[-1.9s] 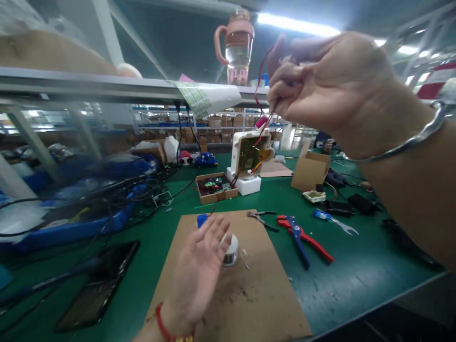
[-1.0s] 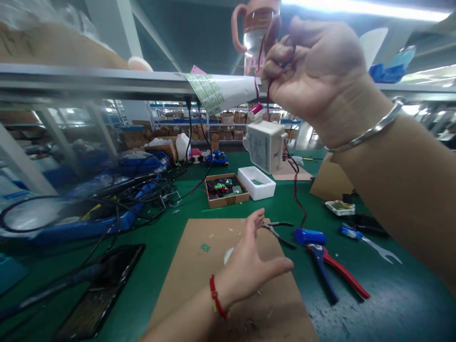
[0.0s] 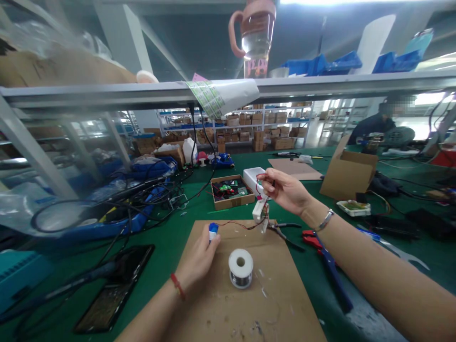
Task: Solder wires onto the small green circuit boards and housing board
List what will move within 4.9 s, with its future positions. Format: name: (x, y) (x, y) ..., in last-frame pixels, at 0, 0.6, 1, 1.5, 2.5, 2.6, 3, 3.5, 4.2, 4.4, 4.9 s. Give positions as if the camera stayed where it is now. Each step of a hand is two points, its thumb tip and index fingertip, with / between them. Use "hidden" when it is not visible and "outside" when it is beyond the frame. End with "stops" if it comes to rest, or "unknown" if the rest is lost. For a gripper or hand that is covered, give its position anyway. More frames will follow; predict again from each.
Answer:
white circuit board housing with wires and battery: (261, 211) (246, 234) (243, 240) (233, 233) (233, 239) (233, 239) (234, 240) (234, 238) (231, 245) (232, 244) (230, 237)
left hand: (221, 234)/(219, 232) (232, 238)/(227, 219) (230, 235)/(232, 235) (219, 235)/(223, 242) (222, 240)/(220, 260) (219, 240)/(219, 260) (227, 248)/(220, 265) (221, 242)/(224, 260) (228, 252)/(222, 255) (227, 250)/(222, 256) (225, 249)/(220, 245)
right hand: (266, 171)/(270, 177) (249, 201)/(253, 208) (235, 213)/(240, 222) (225, 237)/(225, 236) (224, 242)/(231, 243) (224, 243)/(230, 242) (227, 244)/(228, 246) (226, 237)/(234, 238) (228, 245)/(227, 245) (227, 244)/(228, 244) (223, 237)/(228, 238)

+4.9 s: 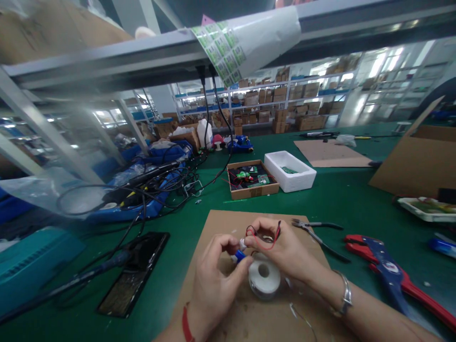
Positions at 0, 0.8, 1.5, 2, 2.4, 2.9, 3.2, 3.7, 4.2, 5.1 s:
white circuit board housing with wires and battery: (252, 240) (254, 244) (250, 241) (250, 242) (251, 240) (261, 234) (260, 234) (254, 238) (249, 241) (283, 249)
left hand: (245, 254)/(239, 249) (242, 249)/(241, 257) (235, 250)/(231, 242) unknown
right hand: (243, 241)/(249, 241) (244, 244)/(249, 243) (241, 245)/(253, 241) (241, 254)/(244, 247) (243, 249)/(252, 244) (258, 235)/(256, 231) (257, 239)/(257, 231) (251, 244)/(257, 239) (243, 246)/(249, 243) (276, 208)/(278, 207)

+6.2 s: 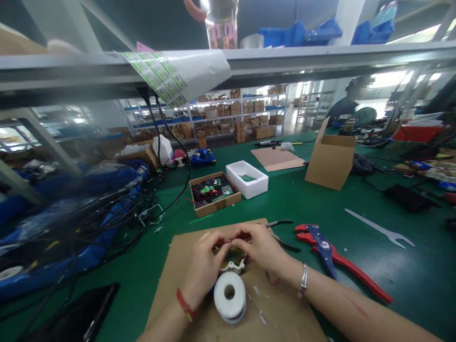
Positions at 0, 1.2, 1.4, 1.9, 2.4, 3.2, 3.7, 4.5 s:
red and blue wire stripper: (326, 248) (326, 248) (326, 248) (326, 248) (326, 248) (283, 224) (263, 212) (248, 238)
left hand: (231, 242)/(229, 248) (233, 241)/(233, 246) (229, 233)/(227, 240) (229, 236)/(228, 239) (228, 232)/(228, 237) (228, 236)/(229, 239) (222, 228)/(221, 231) (221, 230)/(222, 234)
right hand: (235, 242)/(231, 241) (241, 239)/(241, 243) (244, 237)/(234, 231) (242, 246)/(228, 235) (282, 217)/(275, 200) unknown

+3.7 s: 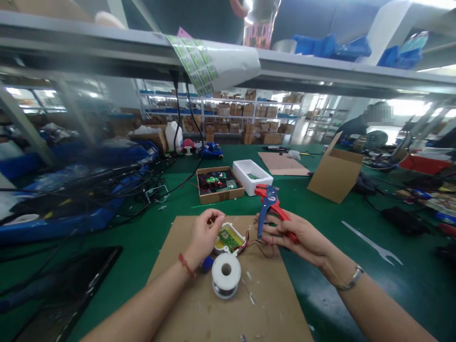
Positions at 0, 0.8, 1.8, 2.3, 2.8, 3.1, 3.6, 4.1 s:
red and blue wire stripper: (271, 202) (254, 224) (250, 224) (252, 225) (252, 225) (254, 224) (320, 233) (367, 267)
right hand: (275, 231)/(265, 210) (271, 256)/(251, 223) (263, 226)/(247, 251) (263, 228)/(249, 249) (261, 230)/(250, 250) (259, 231)/(256, 255) (333, 254)/(308, 246) (371, 275)/(375, 284)

